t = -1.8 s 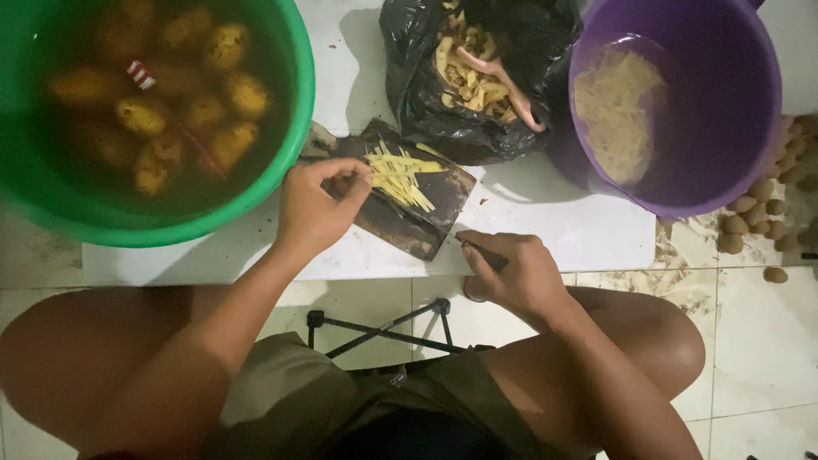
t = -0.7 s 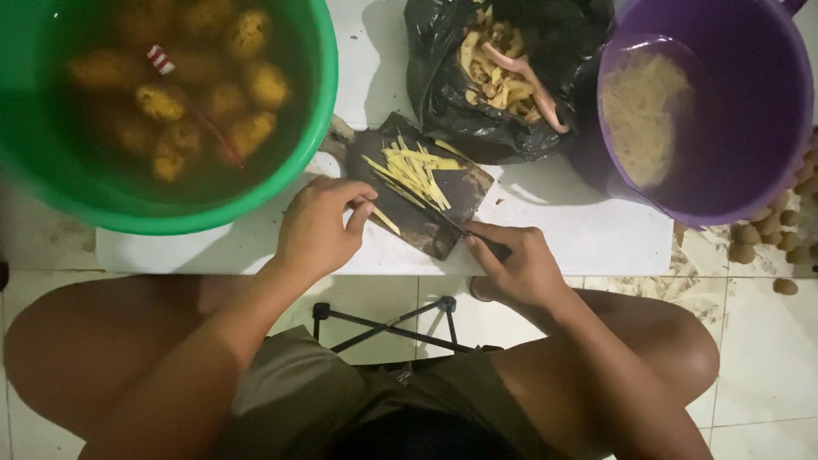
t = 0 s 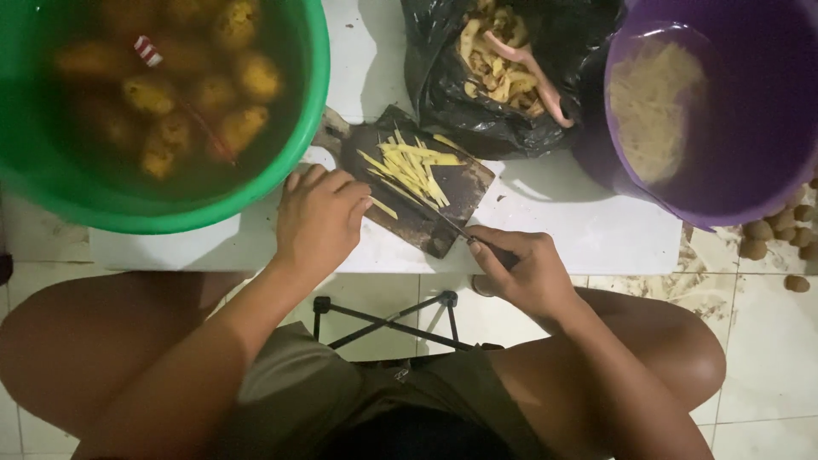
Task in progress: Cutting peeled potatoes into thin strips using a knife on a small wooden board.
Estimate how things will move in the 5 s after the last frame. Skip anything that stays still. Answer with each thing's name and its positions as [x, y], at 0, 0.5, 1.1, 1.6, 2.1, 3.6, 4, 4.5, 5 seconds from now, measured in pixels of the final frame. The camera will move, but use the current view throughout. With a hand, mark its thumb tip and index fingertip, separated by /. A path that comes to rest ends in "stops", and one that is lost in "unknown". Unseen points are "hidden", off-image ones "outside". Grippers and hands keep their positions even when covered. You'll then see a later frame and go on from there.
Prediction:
kitchen knife with dark handle: [458, 229] [451, 227] [414, 240] [413, 236] [421, 238] [446, 236] [425, 234] [417, 227] [420, 229]
left hand: [366, 199]/[367, 196] [368, 212]/[367, 212] [375, 221]/[370, 215] [378, 224]/[373, 214] [376, 225]/[369, 208] [368, 199]/[366, 202] [368, 200]/[365, 207] [367, 201]/[363, 206] [372, 207]/[364, 210]
right hand: [480, 248]/[468, 233] [469, 253]/[460, 235] [441, 261]/[426, 244] [439, 258]/[422, 241] [443, 258]/[427, 240] [470, 265]/[454, 243] [445, 255]/[434, 242] stops

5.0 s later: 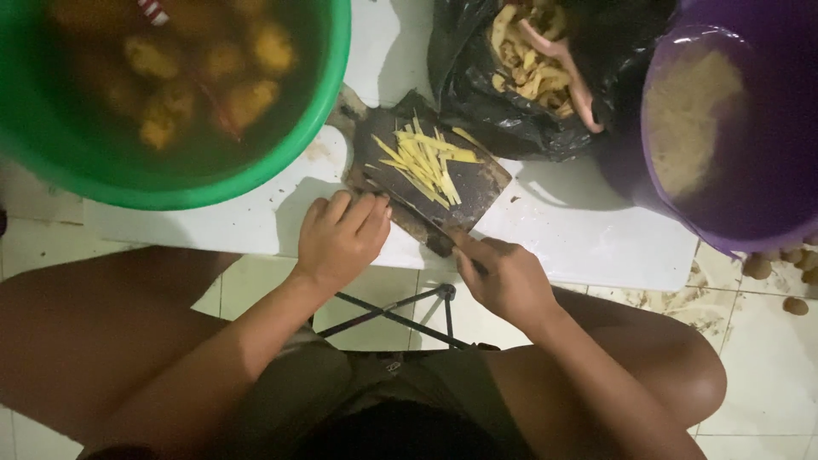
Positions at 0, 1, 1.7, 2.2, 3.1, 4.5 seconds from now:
narrow potato slice: [391, 199] [379, 189] [375, 191] hidden hidden [372, 188]
left hand: [390, 200]/[382, 203] [380, 200]/[380, 200] [384, 202]/[379, 200] [372, 198]/[368, 185] [373, 203]/[367, 187] [371, 205]/[376, 198]

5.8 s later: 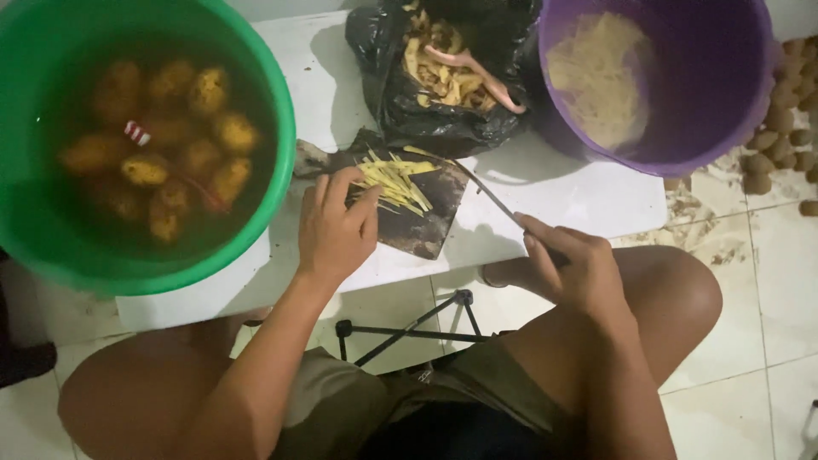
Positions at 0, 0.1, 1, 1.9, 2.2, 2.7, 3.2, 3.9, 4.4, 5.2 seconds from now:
kitchen knife with dark handle: [506, 211] [509, 209] [506, 215] [510, 220] [522, 219] [537, 234] [535, 239] [416, 246] [426, 231] [417, 240]
wedge-shaped potato slice: [419, 152] [419, 152] [419, 152] [419, 152] [419, 152] [423, 160] [422, 166] [349, 239] [359, 238] [366, 230]
left hand: [373, 196]/[381, 192] [379, 191]/[384, 187] [365, 172]/[361, 174] [381, 184]/[380, 178] [402, 161]/[397, 158] [408, 152]/[396, 164] [398, 151]/[391, 167] [320, 236]/[315, 215] [334, 227]/[332, 209] [355, 230]/[354, 226]
right hand: [529, 238]/[517, 216] [532, 237]/[517, 214] [530, 242]/[517, 221] [532, 247]/[517, 225] [542, 247]/[530, 227] [557, 264]/[544, 238] [557, 268]/[542, 243] [453, 262]/[437, 248] [453, 250]/[441, 237] [445, 266]/[434, 250]

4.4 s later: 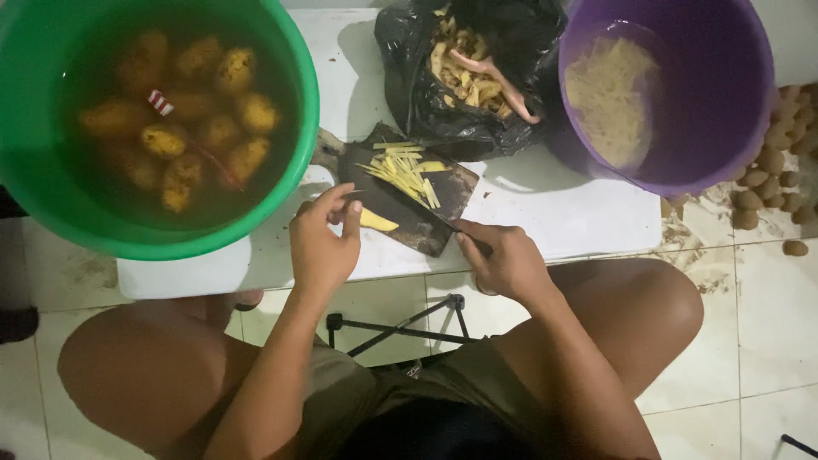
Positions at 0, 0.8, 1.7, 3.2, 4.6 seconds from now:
kitchen knife with dark handle: [441, 220] [433, 226] [414, 235] [440, 246] [418, 237]
wedge-shaped potato slice: [374, 221] [382, 213] [375, 207] stops
left hand: [354, 207]/[353, 190] [372, 213]/[371, 209] [362, 210]/[371, 211] [359, 222]/[369, 206] [359, 228]/[370, 205]
right hand: [465, 239]/[454, 226] [457, 253]/[447, 238] [435, 253]/[421, 238] [471, 269]/[456, 244] [438, 255]/[430, 233]

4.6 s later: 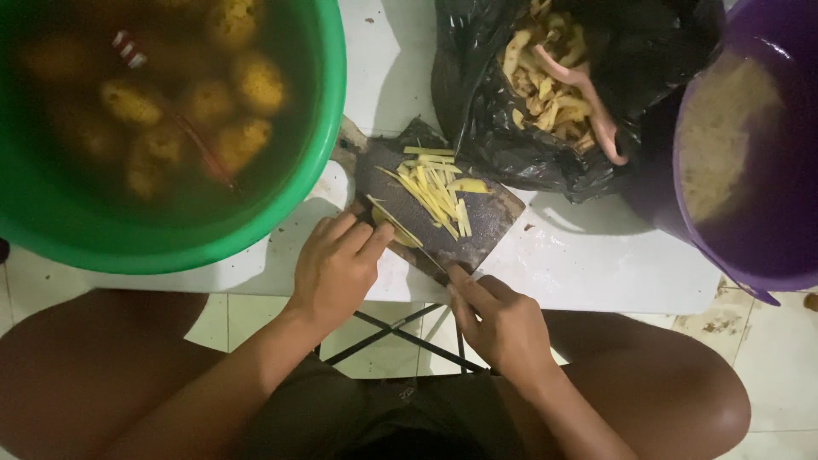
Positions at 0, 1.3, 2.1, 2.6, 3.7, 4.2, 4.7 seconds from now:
kitchen knife with dark handle: [438, 266] [442, 272] [467, 280] [484, 267] [441, 271] stops
left hand: [370, 243]/[390, 221] [372, 242]/[389, 222] [373, 245]/[393, 224] [377, 241]/[391, 225] [386, 230]/[391, 231] [390, 235]/[390, 234] [390, 235]/[392, 232]
right hand: [458, 293]/[455, 265] [462, 304]/[459, 271] [498, 315]/[489, 286] [508, 302]/[502, 275] [461, 297]/[457, 285] [469, 299]/[455, 278] [458, 291]/[450, 273]

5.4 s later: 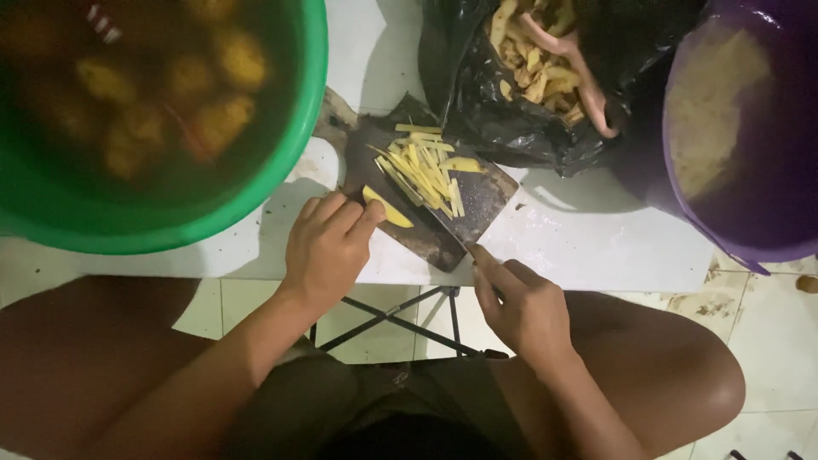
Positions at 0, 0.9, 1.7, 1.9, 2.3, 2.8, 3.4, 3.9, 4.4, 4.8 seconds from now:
kitchen knife with dark handle: [458, 239] [434, 251] [446, 257] [457, 259] [467, 247] [437, 254] [431, 248] [432, 253] [454, 262] [494, 242]
right hand: [481, 272]/[470, 255] [458, 275]/[448, 258] [468, 284]/[459, 271] [488, 295]/[477, 262] [500, 284]/[491, 254] [460, 281]/[452, 269] [456, 273]/[442, 261] [451, 278]/[446, 264] [489, 303]/[478, 273] [512, 280]/[494, 256]

